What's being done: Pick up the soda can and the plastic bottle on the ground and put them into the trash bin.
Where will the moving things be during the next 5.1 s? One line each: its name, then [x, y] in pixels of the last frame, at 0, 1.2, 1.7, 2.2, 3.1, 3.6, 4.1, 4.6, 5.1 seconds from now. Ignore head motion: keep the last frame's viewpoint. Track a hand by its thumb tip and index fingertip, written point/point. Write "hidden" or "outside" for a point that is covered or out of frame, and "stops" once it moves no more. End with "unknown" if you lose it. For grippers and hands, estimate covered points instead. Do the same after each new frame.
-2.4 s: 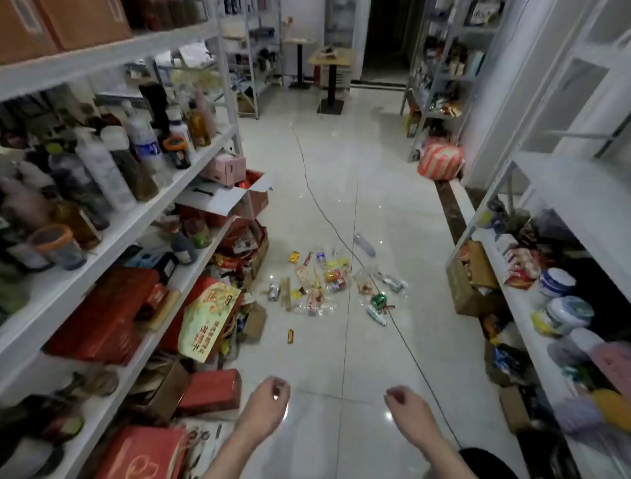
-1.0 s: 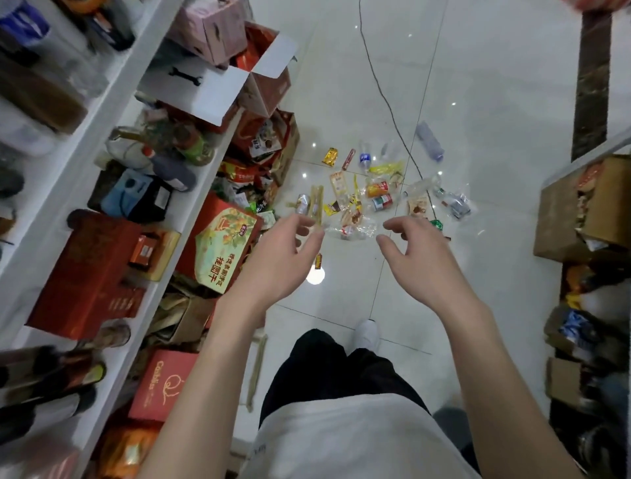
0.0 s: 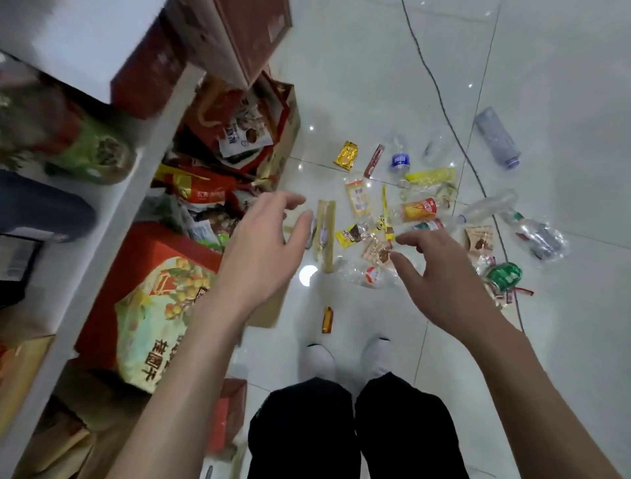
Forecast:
white and yellow soda can: hidden [301, 220] [292, 178] hidden hidden hidden hidden outside outside
crumpled clear plastic bottle: [365, 275] [369, 270] [368, 209] hidden hidden hidden hidden hidden outside
left hand: [310, 210]/[304, 194] [310, 232]/[294, 221] [308, 189]/[277, 173] unknown
right hand: [393, 255]/[395, 239] [349, 283]/[355, 263] [357, 229]/[384, 195] unknown

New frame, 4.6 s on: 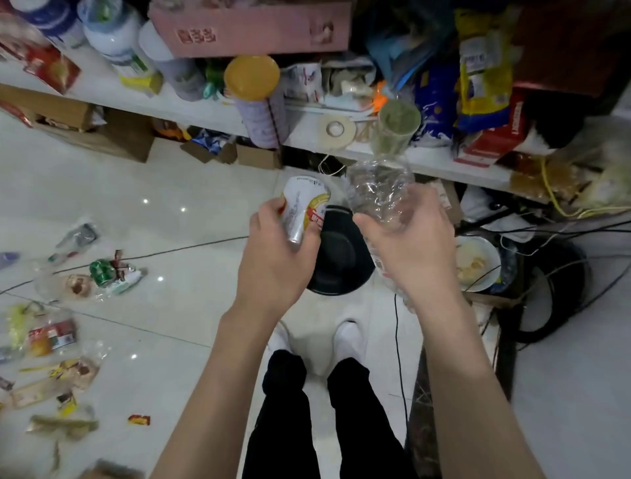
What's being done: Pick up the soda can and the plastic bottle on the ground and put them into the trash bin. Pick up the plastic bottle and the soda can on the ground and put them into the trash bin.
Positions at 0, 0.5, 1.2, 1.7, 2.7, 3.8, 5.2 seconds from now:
white and yellow soda can: [305, 205] [319, 240] [335, 242] stops
crumpled clear plastic bottle: [383, 202] [345, 244] [322, 270] [322, 270] hidden hidden hidden
left hand: [319, 218]/[284, 200] [321, 251]/[304, 239] [290, 232]/[279, 222] [146, 164]/[122, 133] unknown
right hand: [356, 211]/[401, 187] [333, 240]/[358, 233] [332, 233]/[357, 220] [267, 175]/[304, 116] unknown

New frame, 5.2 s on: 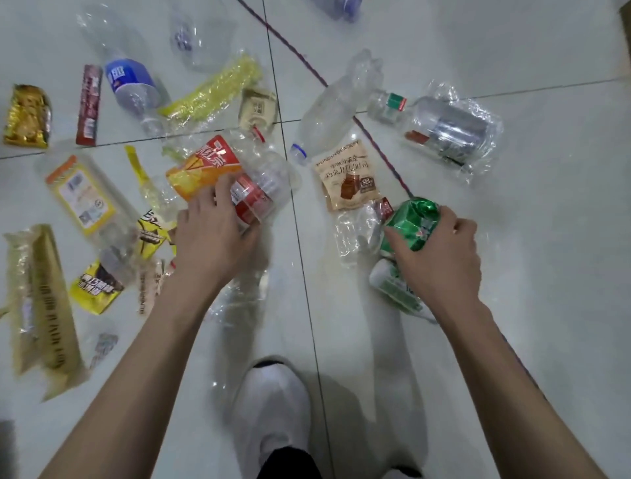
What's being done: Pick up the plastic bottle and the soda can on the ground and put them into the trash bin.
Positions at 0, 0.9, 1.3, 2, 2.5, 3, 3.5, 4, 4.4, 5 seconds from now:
clear bottle with red and white label: [252, 197] [228, 120] hidden hidden hidden hidden hidden hidden outside outside
green soda can: [411, 225] [492, 157] hidden hidden hidden hidden hidden hidden hidden outside
left hand: [258, 226]/[232, 179] [232, 150]/[125, 41] unknown
right hand: [389, 229]/[438, 211] [475, 174]/[623, 75] unknown

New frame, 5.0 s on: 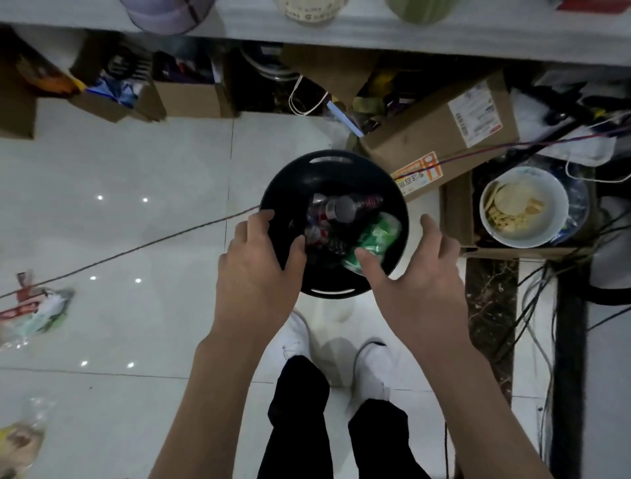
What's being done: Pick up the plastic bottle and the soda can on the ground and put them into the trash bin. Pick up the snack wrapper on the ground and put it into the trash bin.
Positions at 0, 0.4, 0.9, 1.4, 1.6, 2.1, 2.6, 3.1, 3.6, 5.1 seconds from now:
left hand: [304, 236]/[275, 212] [323, 227]/[238, 154] unknown
right hand: [355, 252]/[420, 222] [520, 211]/outside unknown

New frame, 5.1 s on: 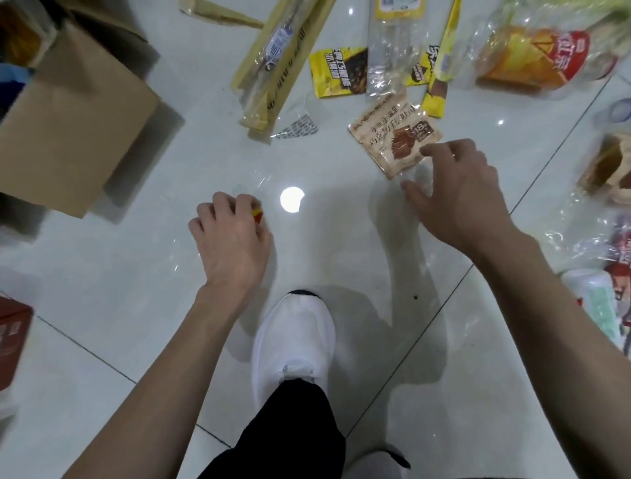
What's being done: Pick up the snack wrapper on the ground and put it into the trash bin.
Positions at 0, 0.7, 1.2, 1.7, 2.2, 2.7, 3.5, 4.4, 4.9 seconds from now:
small red and yellow wrapper: [256, 212] [299, 161] [375, 24] hidden hidden hidden hidden hidden hidden
beige and clear snack wrapper: [396, 136] [394, 148] [581, 47] hidden hidden hidden hidden outside outside
left hand: [252, 224]/[246, 212] [302, 162]/[307, 153] [379, 40]/[396, 22] unknown
right hand: [407, 183]/[430, 150] [385, 188]/[428, 138] [555, 147]/outside unknown

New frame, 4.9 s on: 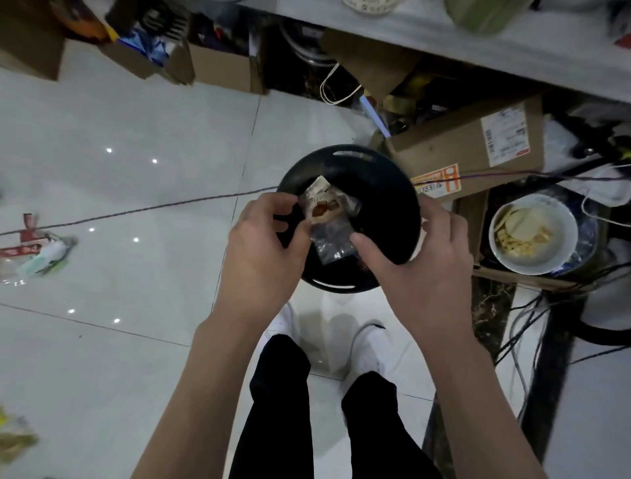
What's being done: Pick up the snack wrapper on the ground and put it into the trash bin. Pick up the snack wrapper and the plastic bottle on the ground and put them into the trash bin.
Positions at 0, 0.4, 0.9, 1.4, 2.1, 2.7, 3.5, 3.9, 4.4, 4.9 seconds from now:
left hand: [305, 220]/[296, 200] [335, 97]/[314, 55] unknown
right hand: [357, 237]/[418, 198] outside unknown

